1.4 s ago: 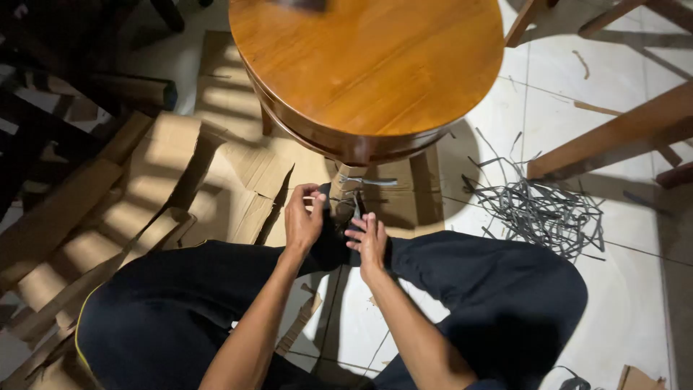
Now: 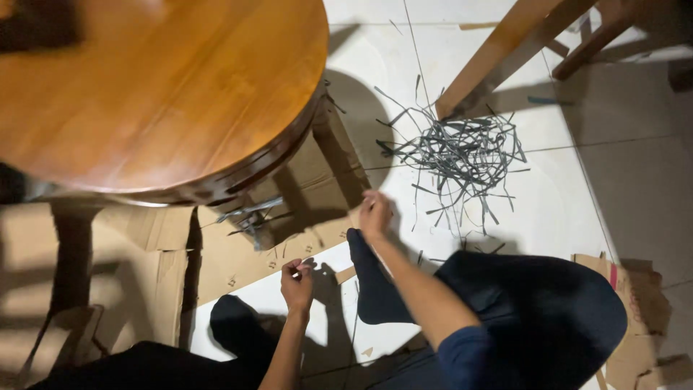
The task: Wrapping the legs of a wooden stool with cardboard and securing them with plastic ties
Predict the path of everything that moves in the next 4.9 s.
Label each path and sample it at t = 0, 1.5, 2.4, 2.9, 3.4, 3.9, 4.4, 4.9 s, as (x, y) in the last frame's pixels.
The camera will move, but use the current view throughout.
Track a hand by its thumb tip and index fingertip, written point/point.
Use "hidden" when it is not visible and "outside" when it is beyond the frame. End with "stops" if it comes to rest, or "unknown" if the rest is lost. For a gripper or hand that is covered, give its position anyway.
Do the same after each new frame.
thin gray plastic tie: hidden (278, 255) (306, 263) (314, 237) (244, 230) (259, 239) (268, 239) (274, 245)
left hand: (306, 266)/(301, 262) (285, 261)/(279, 246) (272, 245)/(241, 232) (274, 239)/(251, 228) (266, 245)/(226, 233) (260, 249)/(253, 229) (248, 243)/(248, 244) (242, 239)/(249, 232)
right hand: (368, 201)/(365, 196) (281, 256)/(273, 261) (304, 223)/(302, 226) (301, 219)/(296, 212) (299, 230)/(306, 223) (261, 246)/(279, 244) (272, 251)/(291, 248) (295, 249)/(298, 250)

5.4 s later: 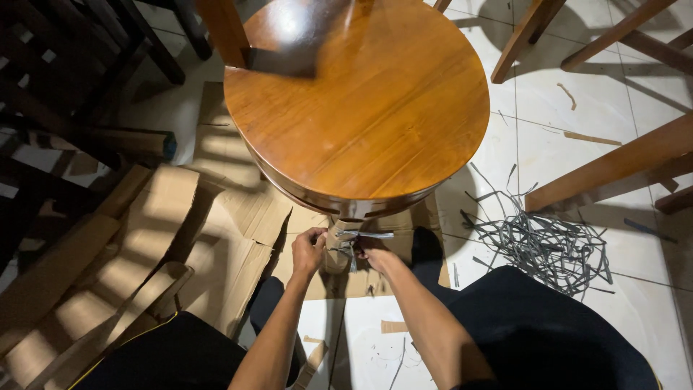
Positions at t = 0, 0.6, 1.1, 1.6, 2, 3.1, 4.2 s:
thin gray plastic tie: (340, 248) (331, 237) (328, 239) (331, 260) (333, 263) (329, 253) (332, 256)
left hand: (325, 235)/(327, 232) (316, 240)/(316, 242) (320, 248)/(319, 252) (324, 265)/(325, 270) (326, 272)/(329, 275) (328, 261)/(332, 253) (325, 256)/(330, 252)
right hand: (356, 239)/(351, 239) (356, 232)/(358, 242) (349, 253)/(345, 247) (338, 261)/(334, 254) (343, 261)/(333, 255) (335, 262)/(326, 256) (335, 258)/(328, 256)

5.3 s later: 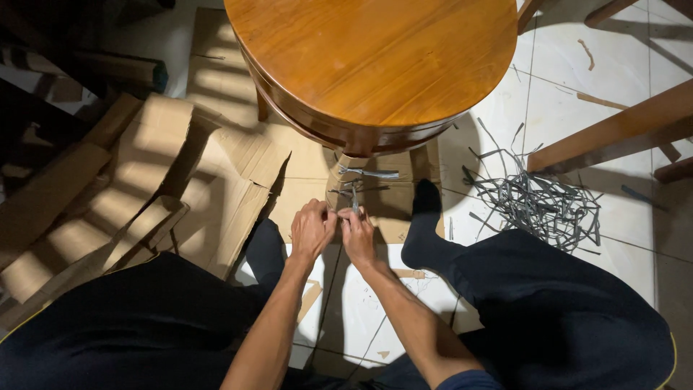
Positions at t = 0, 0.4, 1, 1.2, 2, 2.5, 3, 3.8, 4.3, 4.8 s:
thin gray plastic tie: (337, 214) (335, 219) (338, 201) (342, 197) (335, 193) (337, 197) (340, 198) stops
left hand: (331, 211)/(326, 219) (338, 213)/(338, 221) (314, 201)/(322, 199) (312, 196)/(319, 196) (313, 192)/(319, 195) (312, 192)/(320, 195) (341, 201)/(337, 201) (335, 203)/(337, 201) (335, 202)/(335, 201) (336, 202)/(331, 199)
right hand: (342, 219)/(341, 217) (341, 218)/(342, 219) (365, 198)/(363, 200) (368, 197)/(368, 199) (360, 206)/(371, 197) (349, 205)/(351, 203) (347, 201)/(351, 199) (343, 205)/(340, 204) stops

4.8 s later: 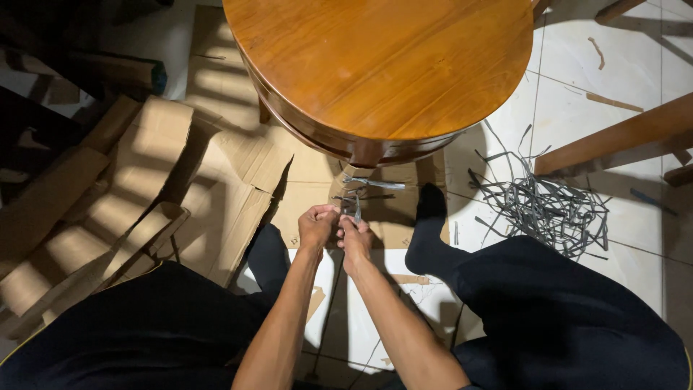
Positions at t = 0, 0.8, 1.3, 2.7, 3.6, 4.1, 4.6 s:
thin gray plastic tie: hidden hidden hidden hidden (476, 235) (435, 253) (396, 252)
left hand: (336, 212)/(332, 208) (336, 211)/(332, 209) (337, 214)/(334, 207) (320, 211)/(319, 202) (363, 246)/(363, 246) (378, 232)/(378, 229) (332, 222)/(318, 214)
right hand: (341, 219)/(341, 217) (341, 216)/(339, 218) (341, 215)/(339, 217) (376, 214)/(374, 215) (470, 254)/(476, 246) (397, 234)/(394, 226) (373, 237)/(365, 241)

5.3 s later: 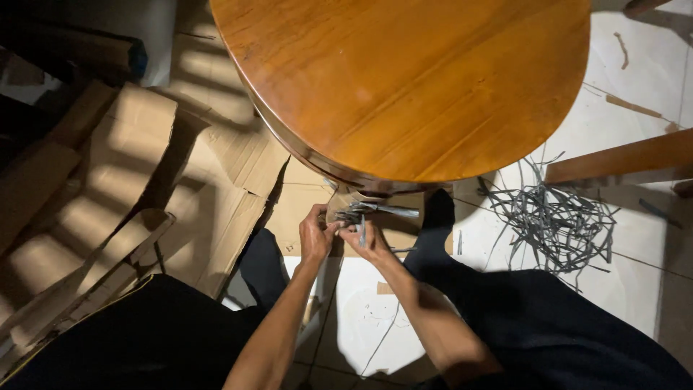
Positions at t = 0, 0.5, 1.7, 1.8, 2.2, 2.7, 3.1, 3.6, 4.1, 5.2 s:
thin gray plastic tie: (363, 233) (328, 214) (340, 238) (341, 237) (337, 236) (342, 244) (341, 244) (343, 240) (340, 237) (343, 225)
left hand: (340, 226)/(331, 212) (328, 224)/(316, 202) (309, 229)/(320, 233) (312, 230)/(320, 235) (321, 240)/(328, 248) (348, 251)/(350, 254) (344, 250)/(346, 253) (339, 244)/(342, 242) (338, 245)/(339, 234) (326, 224)/(327, 221)
right hand: (343, 233)/(350, 234) (335, 224)/(346, 220) (359, 248)/(350, 240) (359, 250)/(349, 235) (354, 244)/(343, 239) (353, 248)/(340, 243) (349, 248)/(337, 243) (345, 244)/(346, 252) (348, 246)/(347, 241) (377, 225)/(368, 226)

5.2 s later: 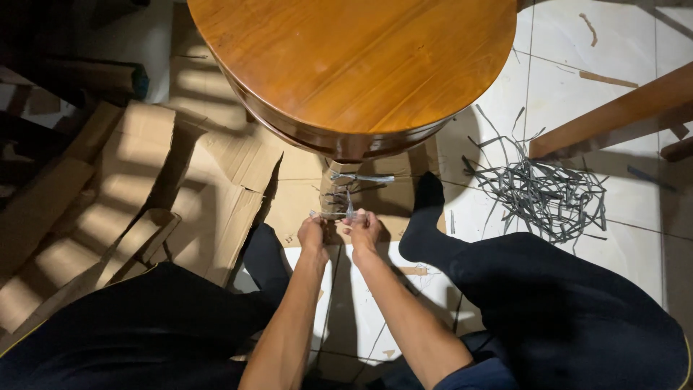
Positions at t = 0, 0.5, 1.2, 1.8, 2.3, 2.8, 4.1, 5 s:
left hand: (317, 217)/(319, 214) (320, 221)/(319, 220) (313, 215)/(312, 217) (330, 225)/(325, 223) (331, 225)/(333, 222) (327, 220)/(328, 221) (327, 225)/(327, 223) (316, 232)/(313, 229)
right hand: (363, 211)/(355, 213) (362, 231)/(360, 231) (347, 222)/(344, 226) (347, 227)/(339, 220) (335, 222)/(334, 223) (334, 225)/(333, 231) (336, 221)/(333, 227) (396, 204)/(409, 203)

